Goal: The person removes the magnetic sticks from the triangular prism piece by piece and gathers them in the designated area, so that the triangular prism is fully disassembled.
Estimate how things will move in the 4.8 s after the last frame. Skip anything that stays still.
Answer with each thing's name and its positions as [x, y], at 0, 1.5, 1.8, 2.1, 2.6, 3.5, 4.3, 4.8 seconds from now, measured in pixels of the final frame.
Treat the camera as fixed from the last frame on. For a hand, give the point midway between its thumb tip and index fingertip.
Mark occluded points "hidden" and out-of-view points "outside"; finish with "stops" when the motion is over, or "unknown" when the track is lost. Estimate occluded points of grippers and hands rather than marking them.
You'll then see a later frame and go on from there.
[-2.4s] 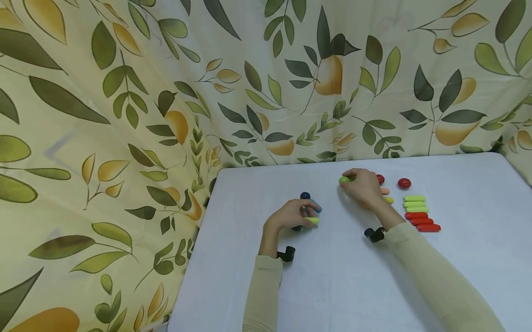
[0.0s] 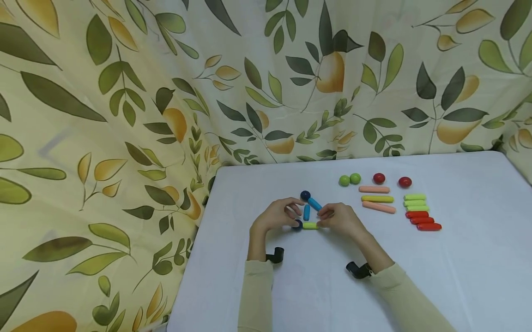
short lime magnetic stick: [311, 225] [322, 221] [328, 219] [341, 220] [376, 221] [429, 232] [441, 234] [440, 233]
right hand: [327, 219] [333, 221] [340, 220] [352, 220] [387, 222] [443, 234] [458, 235] [433, 221]

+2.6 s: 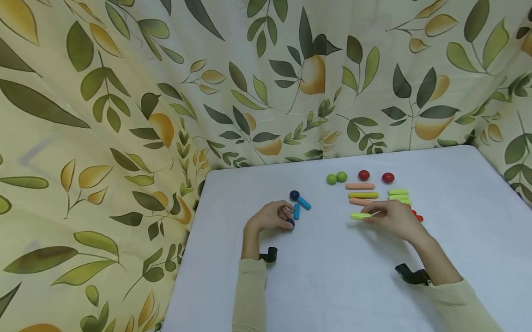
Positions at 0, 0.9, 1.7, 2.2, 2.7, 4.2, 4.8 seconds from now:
short lime magnetic stick: [361, 216] [411, 224] [422, 225] stops
right hand: [372, 216] [424, 226] [437, 226] [414, 213] [378, 205] [316, 203] [304, 209]

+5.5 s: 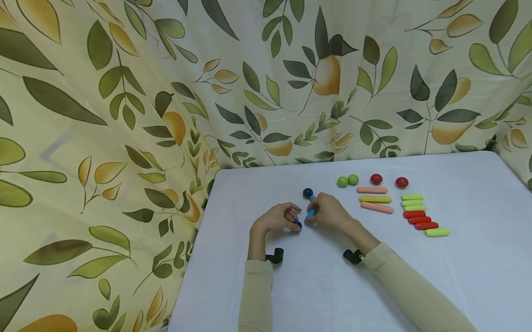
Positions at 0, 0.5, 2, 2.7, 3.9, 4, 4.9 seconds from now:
short blue magnetic stick: [311, 215] [312, 219] [378, 217] [421, 232] [442, 241] stops
dark blue magnetic ball: [297, 225] [297, 226] [297, 225] [297, 224] [302, 221] [303, 219] [323, 188]
left hand: [310, 220] [310, 220] [311, 220] [311, 220] [316, 215] [317, 213] [336, 180]
right hand: [317, 217] [321, 218] [387, 217] [433, 235] [457, 242] [457, 241] [444, 239]

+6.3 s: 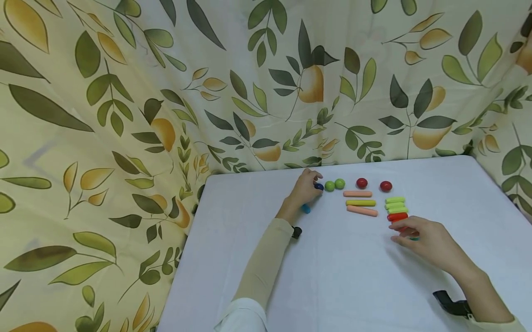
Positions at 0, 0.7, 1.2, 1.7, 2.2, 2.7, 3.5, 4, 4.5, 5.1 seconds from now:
short blue magnetic stick: [305, 207] [305, 207] [305, 207] [305, 207] [305, 210] [303, 214] [305, 218] [312, 216] [320, 212] [341, 210]
dark blue magnetic ball: [295, 197] [295, 197] [295, 197] [295, 196] [293, 203] [292, 213] [293, 217] stops
left hand: [332, 185] [317, 181] [303, 190] [306, 194] [305, 199] [306, 206] [305, 209] stops
right hand: [399, 235] [384, 226] [359, 213] [327, 209] [317, 208] [315, 212] [317, 215] [323, 214] [331, 212] [352, 210]

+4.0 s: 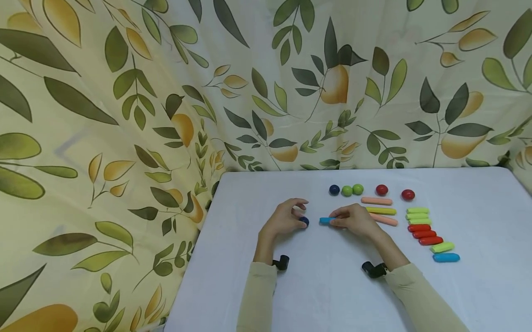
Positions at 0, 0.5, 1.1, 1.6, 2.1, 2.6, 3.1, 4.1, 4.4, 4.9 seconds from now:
short blue magnetic stick: [327, 220] [337, 217] [359, 217] [384, 226] [412, 238] [434, 255] [448, 267] [446, 262] stops
dark blue magnetic ball: [304, 221] [305, 220] [306, 220] [307, 220] [307, 220] [306, 220] [307, 220] [307, 217] [311, 205] [316, 189]
left hand: [316, 213] [318, 214] [319, 215] [318, 215] [319, 215] [319, 215] [318, 215] [319, 211] [324, 201] [327, 184]
right hand: [339, 219] [348, 218] [372, 218] [395, 225] [423, 240] [447, 256] [462, 267] [464, 263] stops

